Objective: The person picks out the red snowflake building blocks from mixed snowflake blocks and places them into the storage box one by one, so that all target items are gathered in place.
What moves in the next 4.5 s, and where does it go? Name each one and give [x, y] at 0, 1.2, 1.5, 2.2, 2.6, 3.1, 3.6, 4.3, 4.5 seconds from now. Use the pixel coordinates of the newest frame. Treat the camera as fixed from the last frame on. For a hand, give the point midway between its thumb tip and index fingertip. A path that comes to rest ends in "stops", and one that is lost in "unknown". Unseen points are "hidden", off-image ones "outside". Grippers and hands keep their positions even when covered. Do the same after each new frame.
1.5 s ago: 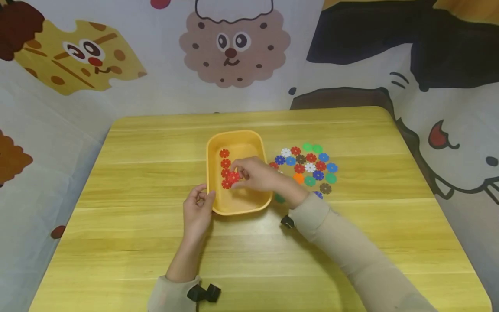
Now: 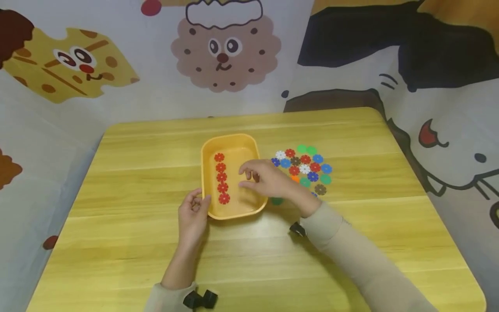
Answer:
red snowflake block: [294, 171] [293, 170] [288, 172] [281, 179] [281, 177] stops
right hand: [240, 180] [295, 168] [291, 172] [282, 182] stops

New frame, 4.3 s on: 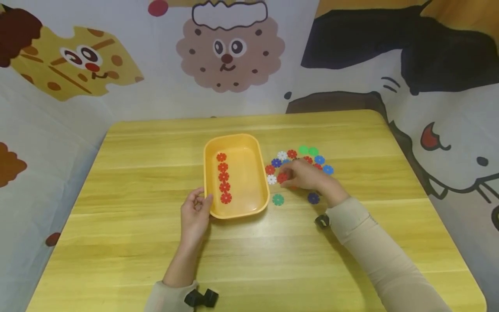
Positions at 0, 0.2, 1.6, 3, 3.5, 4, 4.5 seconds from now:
red snowflake block: [282, 178] [282, 175] [241, 151] [233, 159] stops
right hand: [281, 182] [281, 181] [239, 153] [235, 148] [257, 150] [270, 170] [268, 168]

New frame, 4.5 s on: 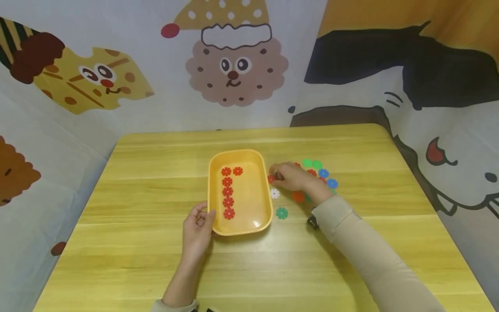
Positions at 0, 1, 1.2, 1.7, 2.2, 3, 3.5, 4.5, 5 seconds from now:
red snowflake block: [272, 179] [274, 180] [273, 176] [269, 161] [244, 168] [238, 182] stops
right hand: [272, 181] [272, 184] [273, 179] [268, 163] [241, 170] [237, 169] [261, 159] [296, 166] [294, 166]

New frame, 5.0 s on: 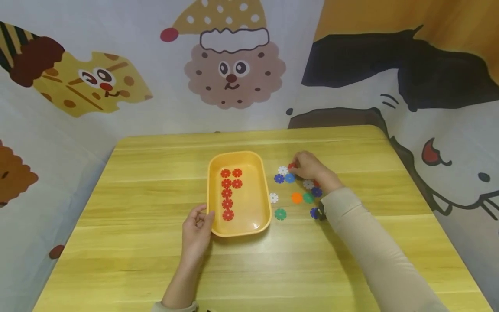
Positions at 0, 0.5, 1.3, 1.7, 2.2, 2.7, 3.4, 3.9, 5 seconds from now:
red snowflake block: [292, 166] [294, 164] [292, 165] [284, 168] [266, 181] [255, 183] [243, 181] [236, 189] [237, 195]
right hand: [292, 168] [291, 166] [290, 167] [281, 170] [263, 183] [251, 186] [240, 183] [233, 193] [257, 169]

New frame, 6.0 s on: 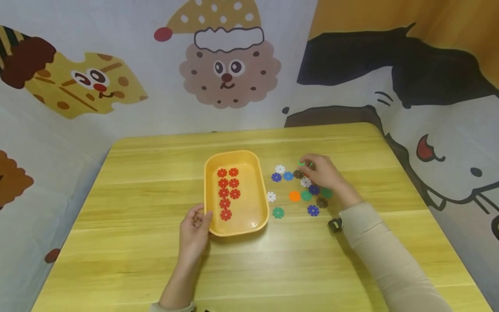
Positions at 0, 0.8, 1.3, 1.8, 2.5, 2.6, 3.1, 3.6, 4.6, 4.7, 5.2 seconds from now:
red snowflake block: hidden [308, 172] [307, 172] [307, 171] [306, 168] [304, 168] [289, 169] [275, 175] [249, 175] [244, 178] [235, 191]
right hand: [301, 166] [309, 173] [308, 174] [307, 173] [306, 175] [304, 174] [287, 172] [275, 176] [246, 178] [242, 181] [233, 196]

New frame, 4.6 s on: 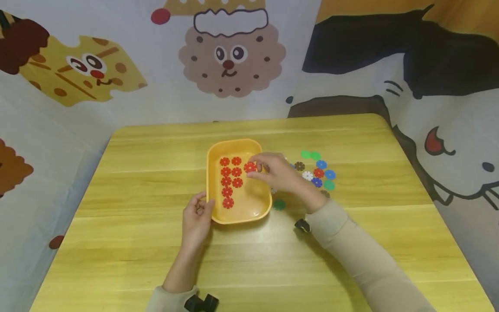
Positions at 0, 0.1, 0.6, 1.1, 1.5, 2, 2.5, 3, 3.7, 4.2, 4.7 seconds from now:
red snowflake block: [250, 167] [246, 170] [236, 183] [237, 185] [239, 187] [240, 190] stops
right hand: [248, 170] [243, 173] [234, 187] [235, 191] [236, 192] [238, 193] [242, 173] [263, 170] [296, 174] [318, 172] [320, 174]

